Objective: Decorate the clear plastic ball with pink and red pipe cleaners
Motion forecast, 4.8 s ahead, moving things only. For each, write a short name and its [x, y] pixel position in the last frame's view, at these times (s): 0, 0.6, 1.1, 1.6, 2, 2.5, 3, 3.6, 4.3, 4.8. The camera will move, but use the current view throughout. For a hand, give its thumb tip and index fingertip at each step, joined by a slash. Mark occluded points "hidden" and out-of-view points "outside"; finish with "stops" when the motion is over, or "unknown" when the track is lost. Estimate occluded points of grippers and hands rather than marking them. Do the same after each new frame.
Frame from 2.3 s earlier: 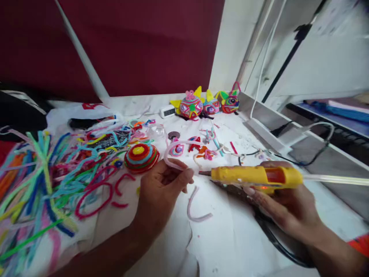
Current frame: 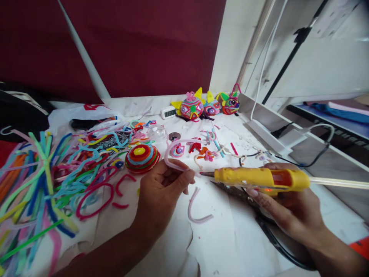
long pale pink pipe cleaner: [167, 156] [166, 156] [162, 151] [169, 156] [180, 159] [182, 160] [180, 159] [178, 157] stops
yellow hot glue gun: [261, 180] [260, 177] [255, 157] [236, 172] [259, 179] stops
left hand: [194, 171]/[186, 171] [194, 170]/[185, 170] [191, 169]/[183, 167] [197, 175]/[189, 174] [204, 181]/[197, 181] [204, 180]/[198, 182] [201, 178]/[197, 180] [201, 176]/[195, 176] [202, 176]/[195, 175] [209, 182]/[198, 171]
right hand: [252, 192]/[258, 176] [250, 189]/[257, 171] [254, 172]/[259, 163] [245, 176]/[243, 164] [224, 139]/[223, 154] [219, 169]/[223, 171] [214, 174]/[214, 174] [209, 175]/[211, 172] [207, 172]/[207, 171] [205, 173]/[207, 172]

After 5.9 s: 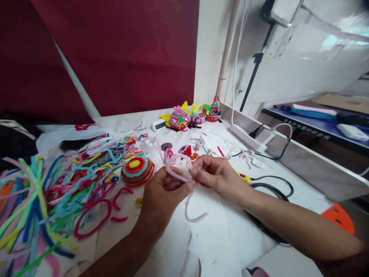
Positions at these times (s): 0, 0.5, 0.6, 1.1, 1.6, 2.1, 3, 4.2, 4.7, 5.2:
long pale pink pipe cleaner: [168, 165] [167, 164] [167, 164] [166, 162] [160, 168] [150, 163] [168, 162] [169, 169] [171, 167] [164, 159]
left hand: [197, 184]/[182, 174] [193, 182]/[178, 171] [193, 182]/[178, 169] [190, 178]/[176, 165] [182, 173]/[169, 164] [174, 166]/[158, 157] [194, 179]/[177, 166] [194, 180]/[173, 164] [195, 180]/[173, 161] [188, 174]/[170, 159]
right hand: [190, 171]/[193, 174] [187, 173]/[190, 175] [186, 173]/[190, 175] [186, 169]/[188, 173] [210, 176]/[210, 182] [249, 199]/[240, 193] [256, 208]/[245, 206] unknown

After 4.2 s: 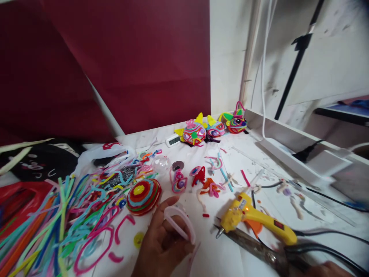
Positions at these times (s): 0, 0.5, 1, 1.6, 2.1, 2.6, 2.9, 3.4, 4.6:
long pale pink pipe cleaner: [167, 212] [168, 210] [158, 200] [145, 203] [150, 200] [153, 202] [154, 203] [153, 207] [153, 211]
left hand: [195, 241]/[175, 201] [196, 245]/[175, 196] [184, 235]/[169, 196] [170, 235]/[159, 189] [173, 225]/[160, 190] [180, 232]/[165, 194] [181, 233]/[169, 195] [180, 234]/[172, 196] [173, 221]/[170, 213]

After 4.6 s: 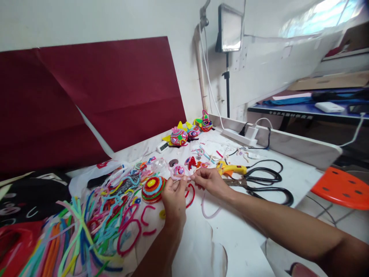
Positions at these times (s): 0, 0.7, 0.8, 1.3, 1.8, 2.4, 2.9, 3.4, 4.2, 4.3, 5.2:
left hand: [187, 176]/[183, 177] [179, 173]/[179, 175] [175, 171]/[177, 174] [174, 171]/[175, 178] [171, 170]/[175, 163] [192, 176]/[189, 178] [191, 176]/[189, 180] [192, 178]/[190, 181] [174, 171]/[176, 174] [175, 171]/[176, 174] [194, 180]/[190, 176]

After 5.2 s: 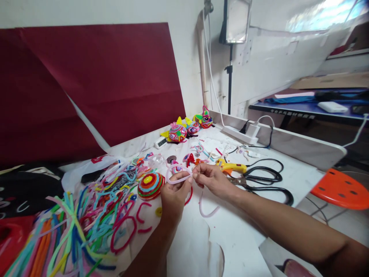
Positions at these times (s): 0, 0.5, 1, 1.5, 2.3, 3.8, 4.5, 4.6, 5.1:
long pale pink pipe cleaner: [170, 180] [169, 180] [170, 182] [173, 176] [175, 174] [171, 178] [169, 177] [168, 177] [165, 181]
left hand: [192, 178]/[188, 174] [192, 178]/[188, 176] [192, 179]/[188, 177] [171, 169]/[177, 168] [173, 171]/[174, 174] [195, 179]/[192, 174] [189, 177]/[191, 174] [189, 176]/[191, 176] [189, 174]/[187, 184]

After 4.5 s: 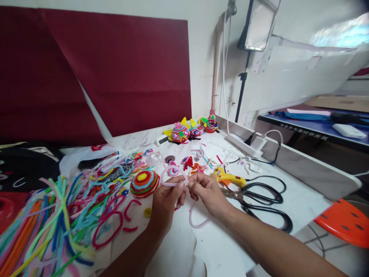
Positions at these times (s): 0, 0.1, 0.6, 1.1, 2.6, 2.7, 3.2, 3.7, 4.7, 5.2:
left hand: [183, 183]/[186, 180] [183, 182]/[185, 182] [184, 181]/[181, 190] [183, 180]/[179, 190] [186, 181]/[180, 181] [186, 182]/[181, 181] [183, 181]/[182, 181] [184, 182]/[181, 181] [186, 183]/[180, 184] [187, 182]/[182, 179]

